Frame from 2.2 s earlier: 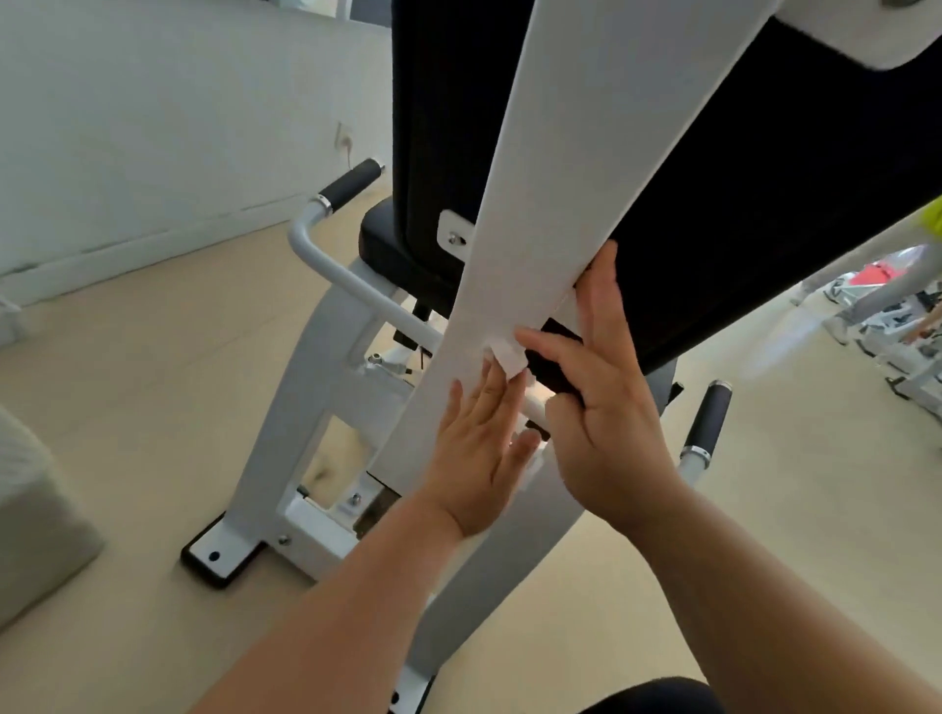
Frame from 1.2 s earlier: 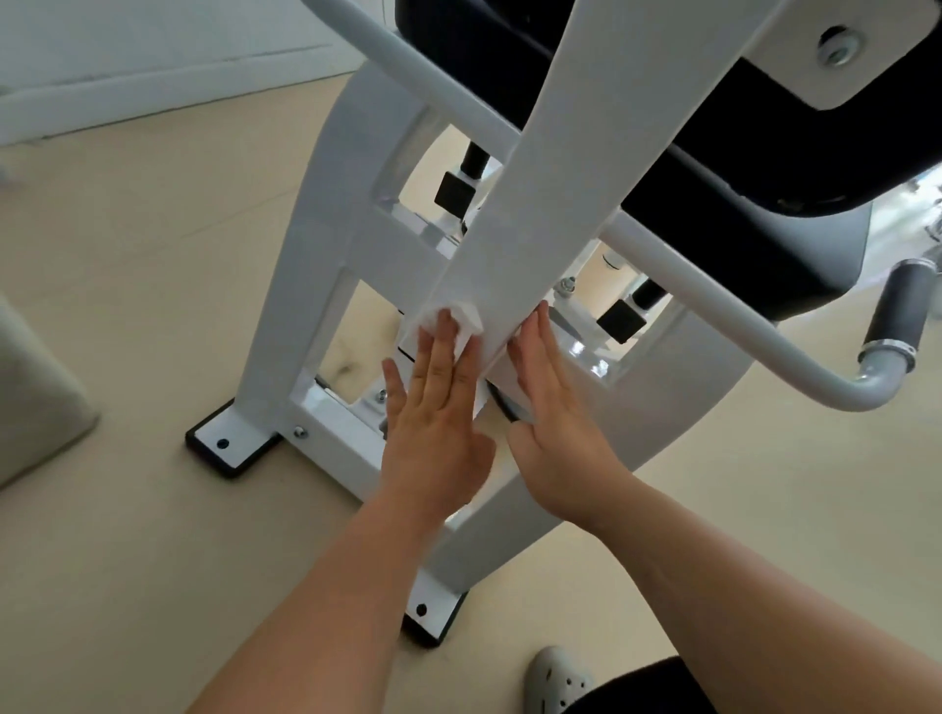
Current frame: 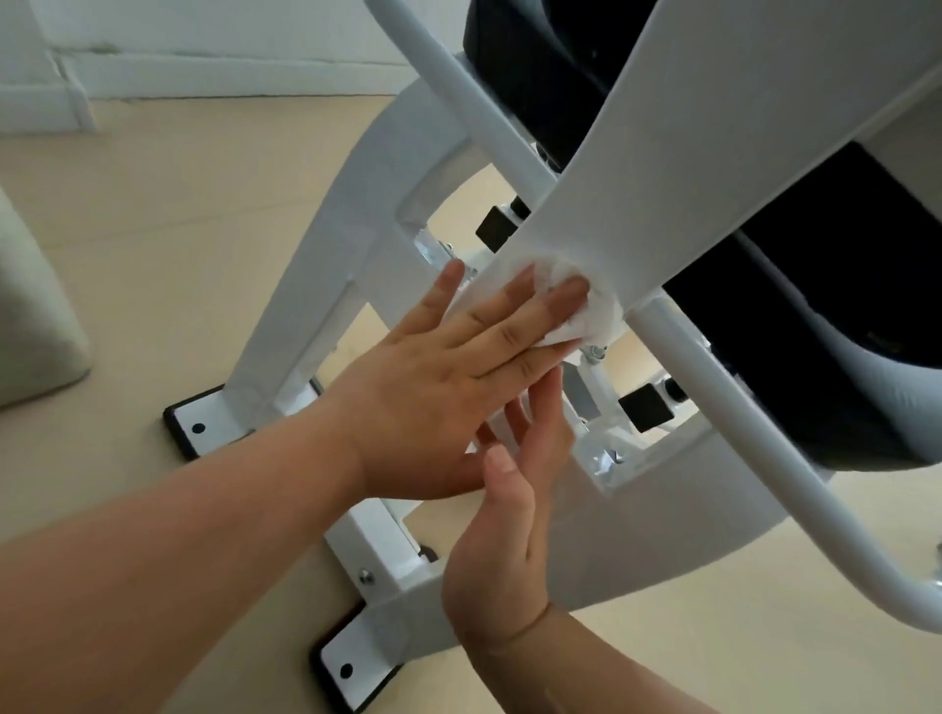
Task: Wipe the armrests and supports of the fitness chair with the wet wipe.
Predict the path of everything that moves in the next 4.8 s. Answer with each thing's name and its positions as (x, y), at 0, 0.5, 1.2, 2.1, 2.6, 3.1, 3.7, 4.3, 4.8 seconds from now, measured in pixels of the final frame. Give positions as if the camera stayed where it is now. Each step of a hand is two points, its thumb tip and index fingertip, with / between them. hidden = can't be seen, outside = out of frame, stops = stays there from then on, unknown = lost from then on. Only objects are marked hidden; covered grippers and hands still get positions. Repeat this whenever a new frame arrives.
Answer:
white wet wipe: (574, 302) (470, 311) (410, 308) (452, 244) (444, 255) (449, 292) (373, 332) (560, 455) (561, 465)
left hand: (519, 425)/(572, 314) (449, 418)/(475, 318) (356, 385)/(424, 334) (369, 291)/(451, 250) (409, 312)/(471, 291) (384, 355)/(452, 304) (303, 394)/(377, 325) (523, 542)/(573, 471) (498, 524)/(572, 475)

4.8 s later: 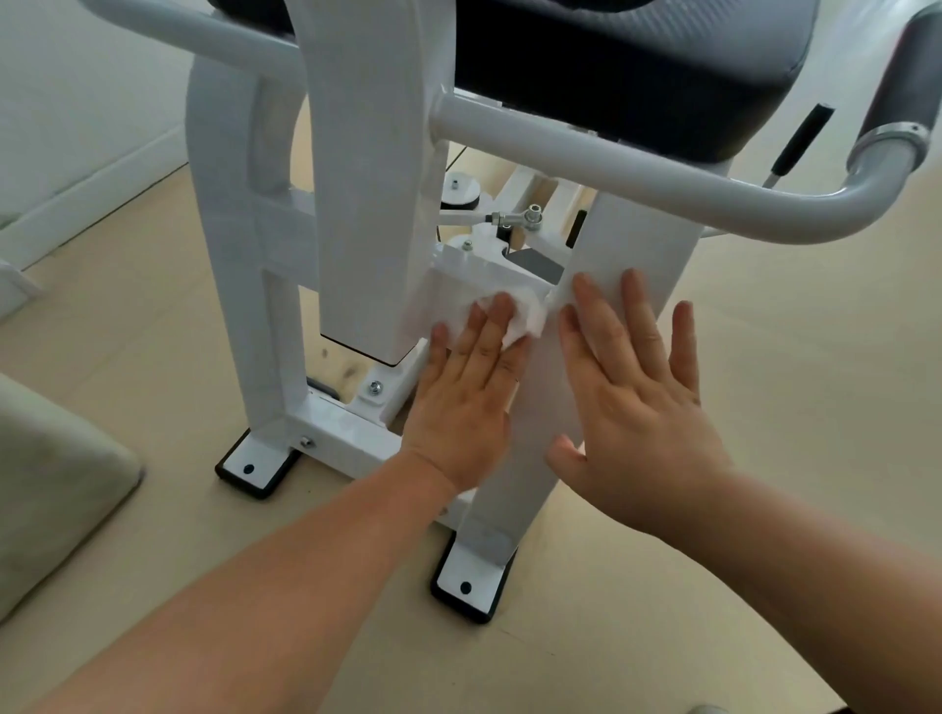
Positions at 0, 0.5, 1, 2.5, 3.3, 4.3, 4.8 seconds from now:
white wet wipe: (515, 315) (497, 256) (514, 250) (594, 294) (628, 280) (545, 469) (590, 449)
left hand: (496, 396)/(523, 315) (482, 325)/(493, 259) (503, 314)/(517, 252) (582, 405)/(609, 312) (589, 361)/(618, 286) (520, 400)/(524, 403) (539, 368)/(540, 377)
right hand: (558, 439)/(575, 314) (550, 441)/(569, 313) (551, 437)/(566, 305) (591, 359)/(594, 290) (624, 391)/(625, 310) (575, 451)/(572, 469) (614, 414)/(602, 430)

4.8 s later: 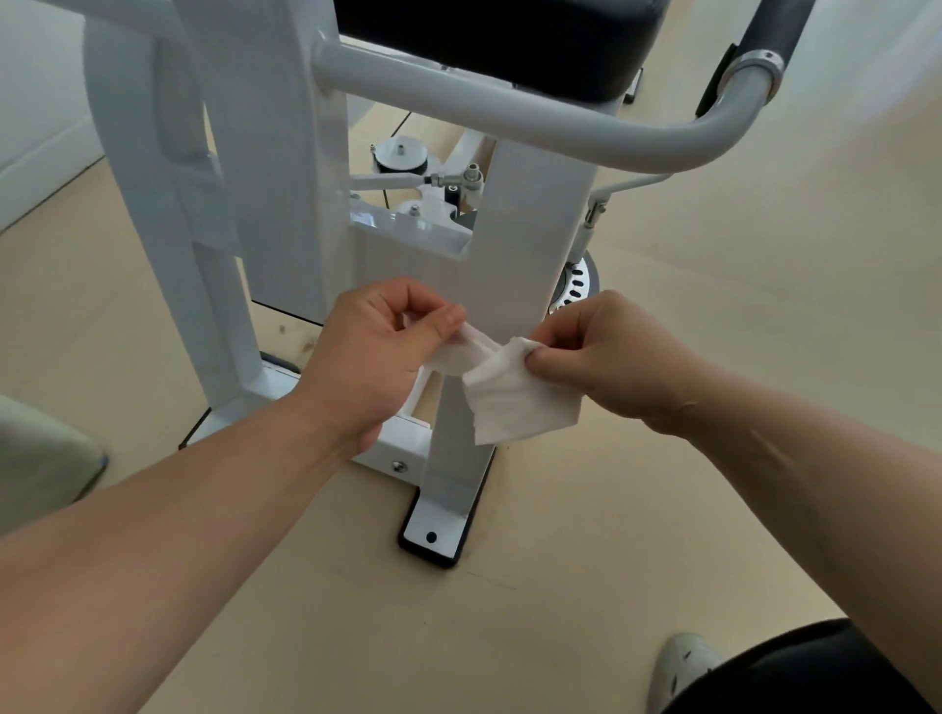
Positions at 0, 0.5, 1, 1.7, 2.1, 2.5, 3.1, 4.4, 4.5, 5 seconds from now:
white wet wipe: (508, 386) (496, 385) (485, 355) (495, 286) (506, 270) (508, 352) (491, 289) (534, 224) (530, 289) (558, 256)
left hand: (456, 313)/(454, 321) (463, 309)/(464, 329) (471, 339)/(469, 292) (452, 330)/(460, 310) (475, 334)/(465, 293) (481, 324)/(472, 326) (476, 265)/(482, 262) (462, 348)/(469, 258) (459, 345)/(491, 246) (487, 326)/(515, 226)
right hand: (531, 352)/(520, 368) (500, 342)/(510, 350) (489, 352)/(504, 342) (526, 319)/(492, 280) (558, 276)/(517, 232) (520, 286)/(522, 293) (500, 391)/(503, 287) (511, 351)/(532, 225) (506, 382)/(526, 271) (514, 345)/(563, 243)

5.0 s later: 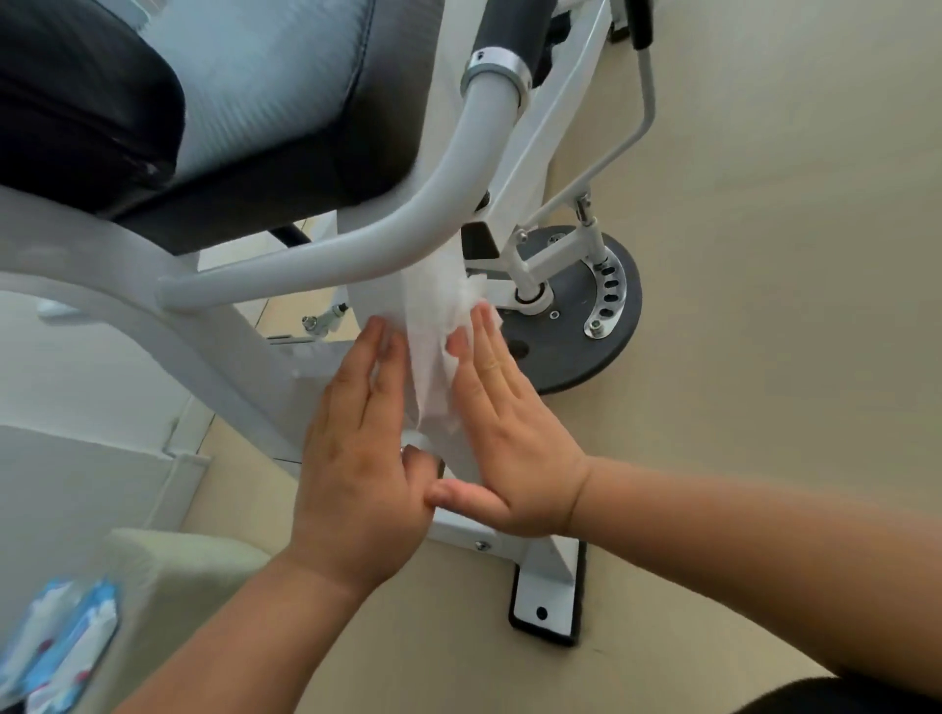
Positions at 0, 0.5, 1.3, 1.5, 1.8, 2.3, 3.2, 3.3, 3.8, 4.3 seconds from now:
white wet wipe: (449, 342) (467, 370) (413, 417) (475, 490) (448, 453) (486, 493) (453, 525) (444, 510) (459, 513) (410, 494)
left hand: (412, 438)/(395, 331) (399, 428)/(399, 335) (388, 494)/(383, 421) (416, 522)/(416, 453) (450, 568)/(461, 501) (423, 566)/(440, 506) (385, 577)/(387, 510) (376, 573)/(377, 508) (379, 575)/(376, 507) (361, 571)/(365, 504)
right hand: (422, 461)/(462, 318) (446, 515)/(451, 353) (488, 514)/(410, 414) (541, 577)/(462, 497) (504, 539)/(441, 456) (561, 563)/(480, 505) (476, 606)/(448, 524) (450, 592)/(428, 513) (475, 596)/(452, 516) (415, 578)/(403, 495)

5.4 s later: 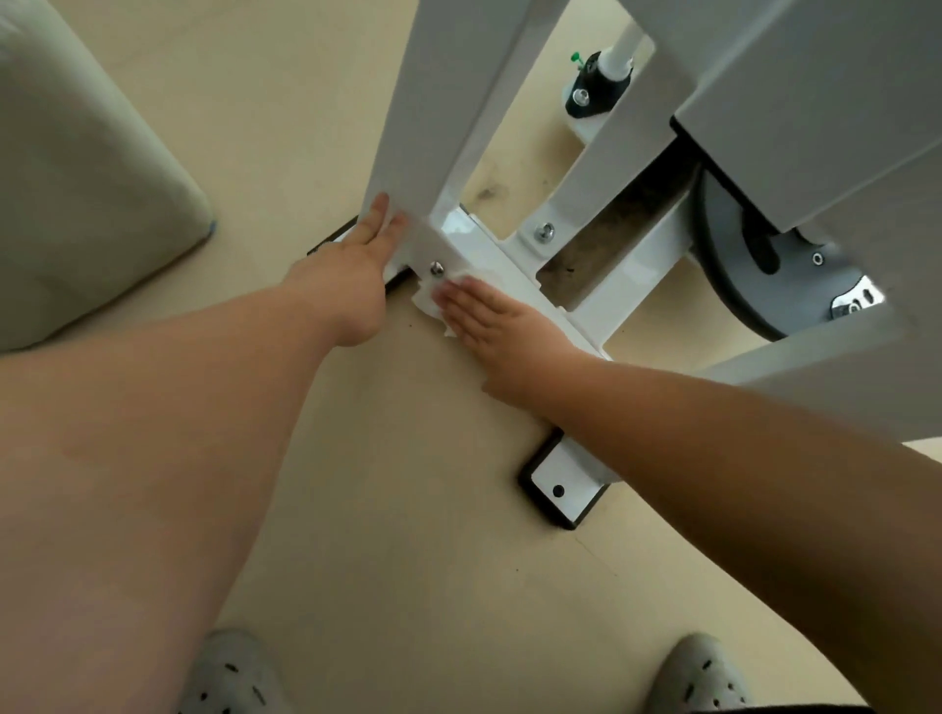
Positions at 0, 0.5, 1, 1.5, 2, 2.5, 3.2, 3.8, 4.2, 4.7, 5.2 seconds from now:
white wet wipe: (446, 299) (550, 411) (546, 401) (426, 262) (408, 171) outside outside outside (393, 143) (416, 70) (402, 144)
left hand: (356, 294)/(397, 211) (380, 310)/(435, 232) (382, 301)/(422, 226) (350, 301)/(378, 227) (377, 282)/(390, 205) (408, 217)/(423, 101) (470, 141)/outside (388, 252)/(378, 179) (347, 321)/(346, 266) (332, 321)/(345, 265) (324, 322)/(346, 269)
right hand: (476, 361)/(436, 306) (583, 489)/(548, 420) (570, 479)/(542, 401) (455, 322)/(407, 269) (423, 250)/(414, 145) (436, 17)/outside outside (427, 90)/outside (398, 225)/(362, 149) (411, 186)/(392, 68) (410, 243)/(371, 158)

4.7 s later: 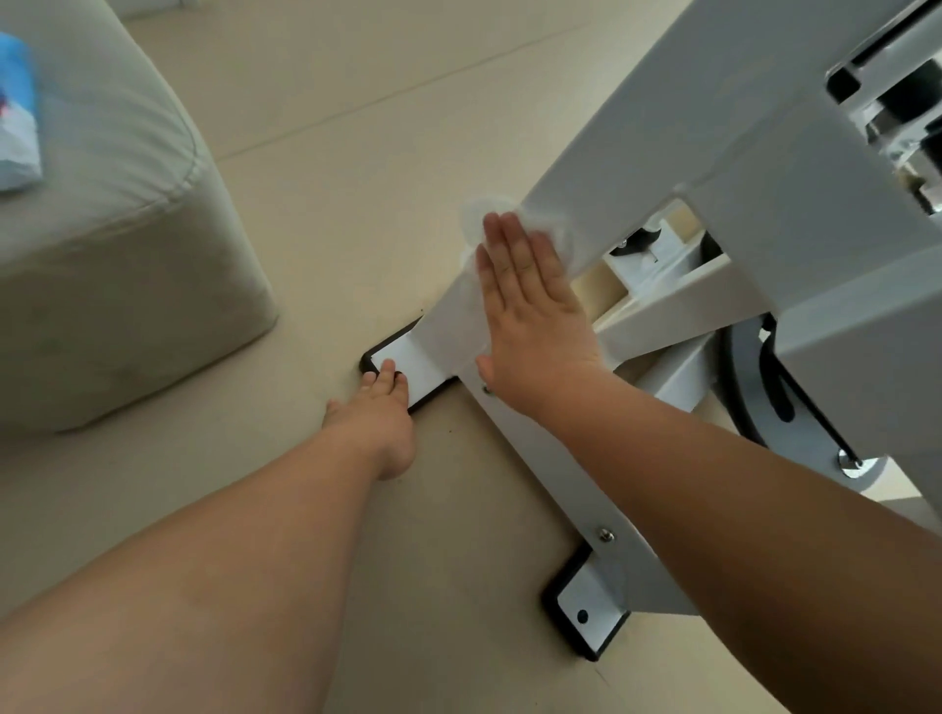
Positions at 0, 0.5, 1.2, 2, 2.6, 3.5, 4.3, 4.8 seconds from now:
white wet wipe: (511, 233) (479, 280) outside outside outside outside outside hidden
left hand: (382, 425)/(396, 367) (376, 427)/(397, 371) (605, 231)/(628, 80) outside outside outside unknown
right hand: (487, 321)/(492, 230) (472, 364)/(449, 288) (721, 109)/outside outside outside outside outside unknown

